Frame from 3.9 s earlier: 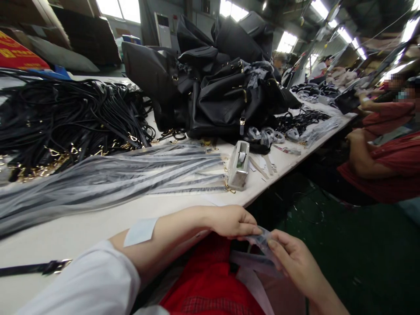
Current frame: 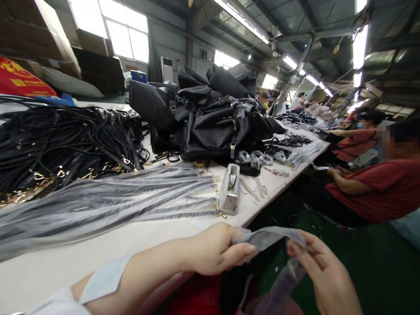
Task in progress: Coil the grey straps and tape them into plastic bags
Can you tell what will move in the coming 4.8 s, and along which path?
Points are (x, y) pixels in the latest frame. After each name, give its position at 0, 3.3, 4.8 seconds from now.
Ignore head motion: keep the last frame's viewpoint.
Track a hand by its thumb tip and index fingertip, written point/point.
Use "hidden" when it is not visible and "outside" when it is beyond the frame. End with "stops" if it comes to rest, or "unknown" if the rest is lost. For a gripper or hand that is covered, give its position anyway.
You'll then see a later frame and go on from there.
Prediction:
grey plastic-sleeved strap with gold clasps: (279, 238) (249, 259) (235, 271)
left hand: (258, 250)/(246, 266) (248, 216)/(249, 227) (258, 269)/(254, 253)
right hand: (294, 252)/(291, 241) (247, 264)/(238, 252) (241, 271)/(238, 271)

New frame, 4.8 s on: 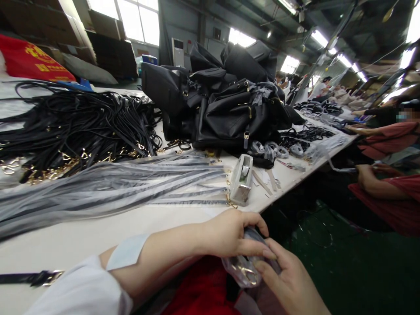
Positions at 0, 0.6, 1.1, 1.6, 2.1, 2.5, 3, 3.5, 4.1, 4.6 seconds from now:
grey plastic-sleeved strap with gold clasps: (247, 261) (215, 174) (227, 182) (228, 186) (230, 192) (234, 199) (239, 190) (237, 192) (258, 210) (249, 228)
small paper strip: hidden (217, 219) (217, 219) (217, 219) (203, 239) (217, 233) (241, 223) (234, 224) (245, 197) (241, 189)
left hand: (274, 263)/(267, 246) (213, 152)/(215, 154) (220, 159)/(225, 162) (225, 161)/(228, 164) (232, 167)/(235, 168) (238, 178)/(239, 176) (239, 184)/(241, 178) (242, 188)/(243, 179) (249, 196)/(253, 198) (253, 206)/(260, 207)
right hand: (253, 262)/(249, 260) (246, 244)/(248, 251) (234, 235)/(223, 222) (248, 228)/(242, 220) (232, 246)/(219, 230) unknown

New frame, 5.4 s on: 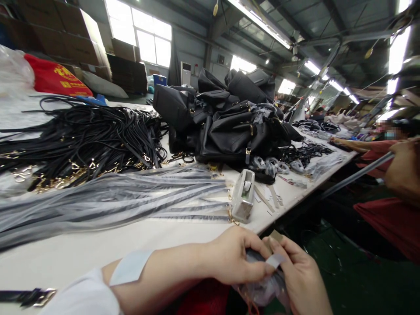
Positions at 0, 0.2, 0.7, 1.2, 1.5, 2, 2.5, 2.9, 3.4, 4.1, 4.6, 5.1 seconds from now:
grey plastic-sleeved strap with gold clasps: (264, 280) (256, 278) (256, 267) (255, 276) (256, 287) (247, 250) (250, 248) (240, 222) (225, 201) (234, 206) (236, 205) (234, 197)
small paper strip: (276, 254) (272, 245) (269, 241) (267, 255) (269, 270) (257, 238) (256, 240) (242, 213) (228, 191) (236, 201) (236, 199) (231, 187)
piece of clear tape: hidden hidden hidden hidden hidden hidden hidden (259, 189) (249, 201) (251, 209) (238, 208) hidden
left hand: (274, 271)/(276, 270) (272, 259)/(270, 261) (266, 253)/(257, 244) (269, 284)/(263, 266) (271, 302)/(265, 280) (251, 240)/(263, 227) (258, 235)/(262, 229) (244, 208)/(247, 206) (231, 188)/(234, 185) (238, 198)/(242, 195) (237, 196)/(241, 194) (233, 188)/(236, 187)
right hand: (272, 242)/(264, 242) (275, 244)/(267, 244) (271, 249)/(260, 239) (270, 254)/(262, 254) (268, 268)/(265, 270) (263, 261)/(260, 235) (277, 240)/(273, 235) (262, 198)/(260, 200) (249, 198)/(246, 199) (257, 211)/(251, 218) (238, 207)/(233, 225) (235, 207)/(231, 223)

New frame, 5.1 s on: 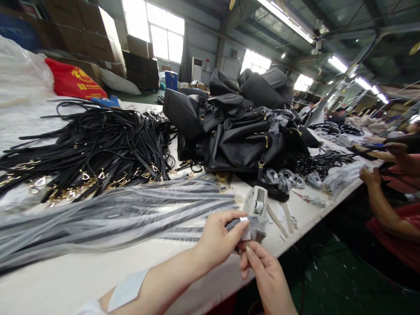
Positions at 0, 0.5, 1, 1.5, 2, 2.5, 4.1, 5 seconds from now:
grey plastic-sleeved strap with gold clasps: (247, 232) (259, 248) (265, 247) (270, 269) (280, 288) (255, 272) (286, 272) (287, 209)
left hand: (247, 224)/(249, 220) (265, 275)/(274, 263) (256, 248)/(265, 244) (278, 296)/(281, 288) (277, 298)/(291, 279) (261, 270)/(269, 243) (262, 268)/(269, 245) (250, 237)/(253, 230)
right hand: (248, 246)/(242, 263) (259, 252)/(254, 258) (250, 246)/(249, 269) (277, 264)/(266, 239) (277, 261)/(257, 252) (266, 262)/(260, 269) (277, 265)/(271, 265) (276, 264)/(272, 266)

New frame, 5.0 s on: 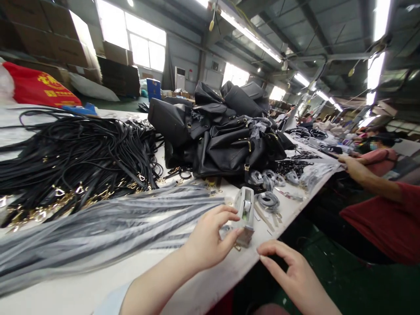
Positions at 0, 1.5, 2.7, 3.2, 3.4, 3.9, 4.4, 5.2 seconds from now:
grey plastic-sleeved strap with gold clasps: (268, 202) (260, 178) hidden hidden hidden hidden hidden hidden
grey plastic-sleeved strap with gold clasps: hidden hidden (169, 260) (225, 253) (247, 245) (248, 254) (256, 270) (248, 262)
right hand: (263, 254)/(260, 257) (264, 178)/(265, 174) (230, 298)/(229, 256) unknown

